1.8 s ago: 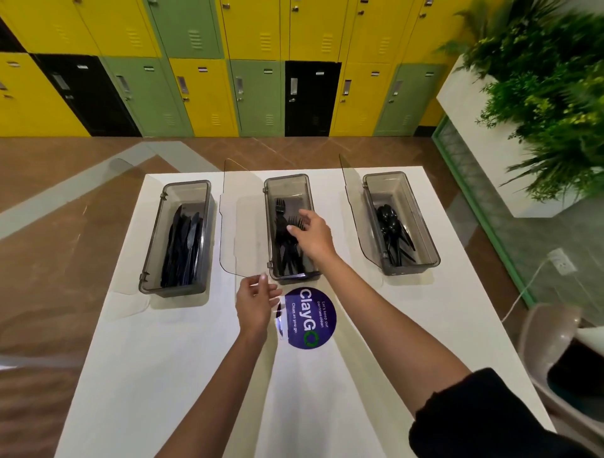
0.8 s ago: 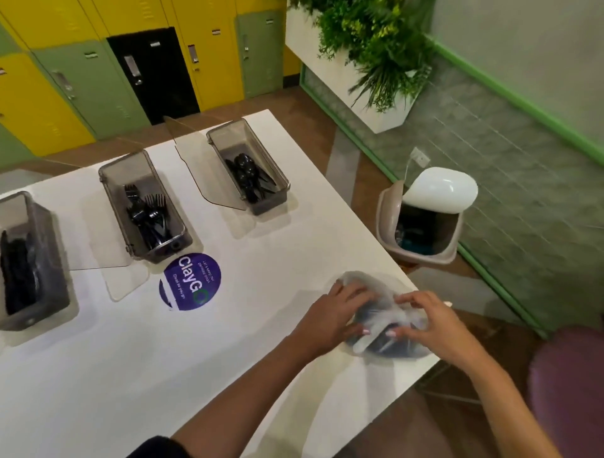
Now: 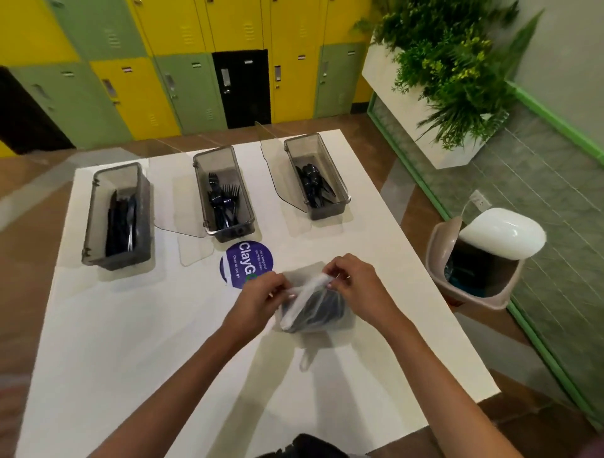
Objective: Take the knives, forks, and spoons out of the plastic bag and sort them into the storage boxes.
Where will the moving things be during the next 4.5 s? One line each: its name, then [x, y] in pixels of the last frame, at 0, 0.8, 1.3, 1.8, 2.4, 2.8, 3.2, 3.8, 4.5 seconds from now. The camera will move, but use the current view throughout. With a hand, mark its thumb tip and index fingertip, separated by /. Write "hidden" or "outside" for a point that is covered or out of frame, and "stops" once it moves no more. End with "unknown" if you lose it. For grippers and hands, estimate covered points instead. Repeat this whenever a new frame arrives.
translucent plastic bag: [311, 302] [255, 333] [256, 328] [253, 323] [241, 331] [249, 329] [244, 319] [241, 313] [237, 330]
left hand: [290, 291]/[288, 293] [269, 310]/[270, 300] [231, 312]/[226, 305] [226, 289]/[223, 289] [223, 268]/[225, 308] [237, 306]/[236, 294] [233, 297]/[232, 274] [225, 299]/[220, 261] [203, 299]/[212, 275]
right hand: [329, 282]/[324, 274] [274, 308]/[274, 302] [297, 294]/[303, 292] [304, 267]/[305, 272] [263, 296]/[265, 282] [267, 299]/[263, 298] [283, 308]/[258, 254] [275, 290]/[273, 256] [255, 339]/[255, 295]

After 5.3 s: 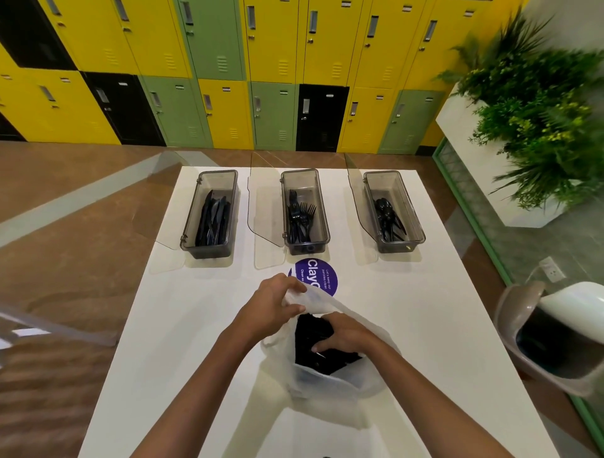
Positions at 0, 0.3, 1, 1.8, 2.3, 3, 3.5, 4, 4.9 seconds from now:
bunch of black plastic cutlery: [321, 344] [329, 340] [364, 274] [351, 264] [333, 245] [328, 236] [332, 234] [316, 223] [212, 221]
bunch of black plastic knives: hidden hidden hidden hidden hidden hidden hidden [334, 262] [281, 253]
left hand: [303, 302]/[304, 285] [307, 308]/[308, 281] [307, 267]/[314, 261] [347, 293]/[349, 276] [336, 282]/[340, 289] [328, 267]/[337, 284] [327, 260]/[342, 268] [317, 258]/[332, 261] [262, 254]/[277, 252]
right hand: [311, 350]/[313, 326] [321, 342]/[321, 330] [339, 280]/[333, 279] [312, 276]/[303, 275] [311, 264]/[301, 263] [325, 253]/[327, 240] [335, 247]/[335, 240] [333, 251]/[334, 243] [276, 242]/[275, 237]

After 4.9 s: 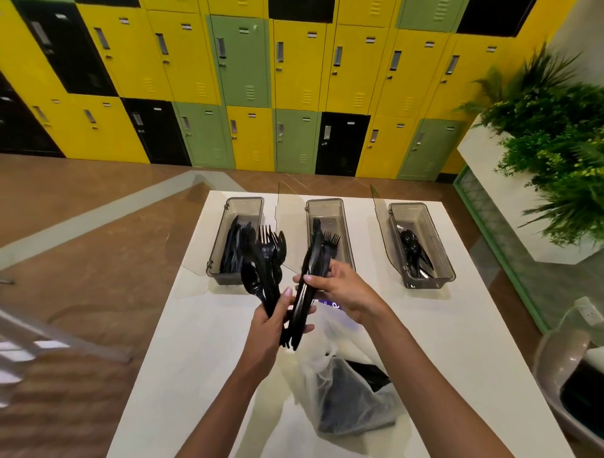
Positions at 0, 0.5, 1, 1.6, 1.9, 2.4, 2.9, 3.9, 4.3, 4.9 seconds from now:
bunch of black plastic cutlery: [268, 281] [226, 278] [206, 274] [191, 266] [186, 267] [220, 268] [273, 275] [357, 268] [370, 259] [378, 257]
bunch of black plastic knives: [308, 288] [262, 286] [241, 282] [240, 233] [237, 235] [239, 245] stops
black plastic spoons: hidden hidden hidden hidden hidden hidden [334, 250] [363, 229] [433, 220] [416, 244]
left hand: [291, 290]/[304, 288] [250, 292]/[261, 296] [226, 285]/[232, 281] [209, 271]/[220, 269] [201, 270]/[221, 290] [239, 275]/[233, 297] [289, 286]/[280, 308] [365, 282]/[355, 297] [380, 275]/[365, 289] [389, 274]/[376, 287]
right hand: [304, 278]/[303, 271] [257, 270]/[255, 268] [228, 266]/[233, 263] [233, 226]/[237, 223] [226, 224]/[238, 221] [229, 244]/[232, 244] [330, 222]/[320, 218] [373, 206]/[375, 202] [453, 204]/[441, 206] [410, 230]/[412, 220]

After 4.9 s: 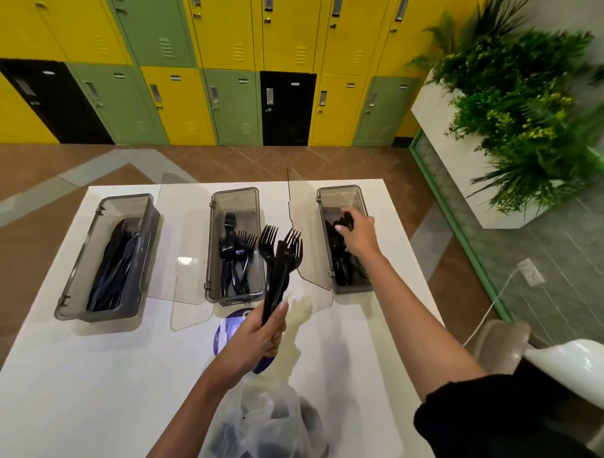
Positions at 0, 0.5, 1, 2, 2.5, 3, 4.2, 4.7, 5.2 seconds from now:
bunch of black plastic cutlery: [277, 281] [290, 291] [280, 331] [250, 345] [234, 336] [229, 329] [215, 330] [223, 342] [205, 336]
bunch of black plastic forks: hidden hidden hidden hidden [260, 321] [296, 294] [290, 249] [260, 288] [242, 231]
left hand: [289, 305]/[274, 324] [301, 318]/[285, 343] [289, 360]/[307, 362] [254, 349]/[276, 362] [237, 335]/[262, 333] [224, 328]/[254, 337] [219, 329]/[244, 321] [229, 338]/[245, 358] [206, 329]/[228, 324]
right hand: [337, 225]/[342, 211] [314, 233]/[288, 239] [270, 277]/[265, 281] [269, 291]/[266, 279] [269, 286]/[270, 271] [307, 255]/[295, 247] [297, 207]/[294, 208] [207, 277]/[215, 273] [232, 204]/[231, 198]

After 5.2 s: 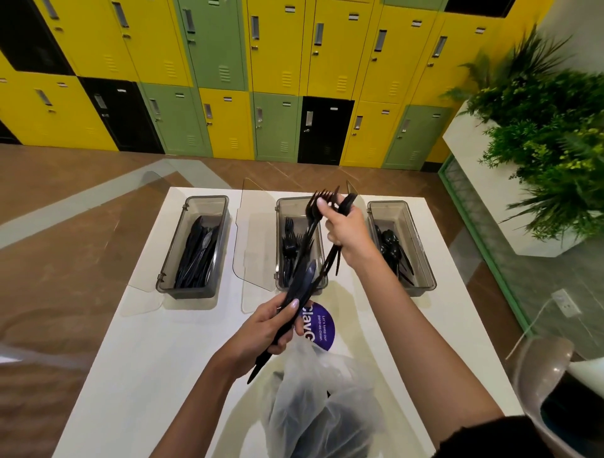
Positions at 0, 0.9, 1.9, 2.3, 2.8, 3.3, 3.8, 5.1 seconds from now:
bunch of black plastic cutlery: [289, 312] [262, 295] [217, 293] [188, 228] [191, 253] [197, 256] stops
bunch of black plastic forks: [327, 227] [295, 250] stops
left hand: [299, 301]/[313, 301] [268, 282]/[280, 279] [214, 285]/[237, 294] [162, 285]/[169, 292] [167, 289]/[163, 288] [225, 312]/[229, 313] [316, 345]/[314, 374] [272, 437]/[293, 382]
right hand: [318, 204]/[318, 200] [293, 231]/[307, 217] [205, 269]/[203, 270] [184, 207]/[187, 212] [189, 235]/[207, 218] [253, 259]/[246, 256] [339, 370]/[330, 383] [315, 437]/[308, 376]

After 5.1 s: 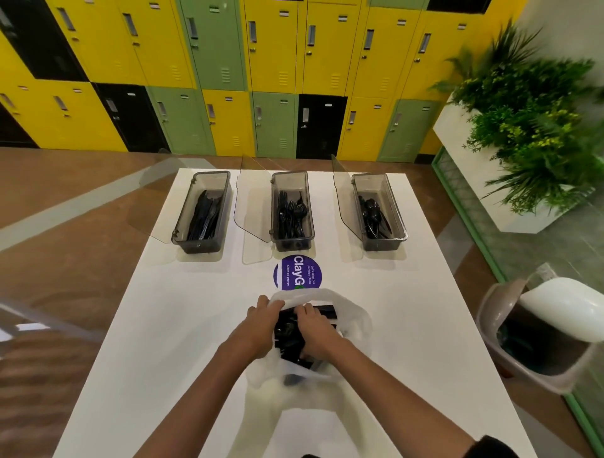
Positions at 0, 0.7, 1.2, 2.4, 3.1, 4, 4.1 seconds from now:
translucent plastic bag: [310, 340] [315, 339] [318, 326] [307, 334] stops
bunch of black plastic cutlery: [294, 334] [298, 327] [309, 315] [308, 258] [292, 250] [286, 242] [290, 241]
single black plastic spoon: hidden hidden hidden [332, 237] [322, 221] [323, 206] [313, 212]
left hand: [266, 339]/[283, 302] [287, 328]/[290, 289] [266, 303]/[284, 277] [307, 266]/[326, 260] [315, 251]/[305, 267] [310, 250]/[300, 259] [313, 250]/[303, 259]
right hand: [303, 351]/[298, 308] [294, 338]/[299, 323] [311, 336]/[304, 314] [288, 246]/[288, 268] [316, 217]/[295, 233] [300, 216]/[298, 206] [291, 221]/[290, 205]

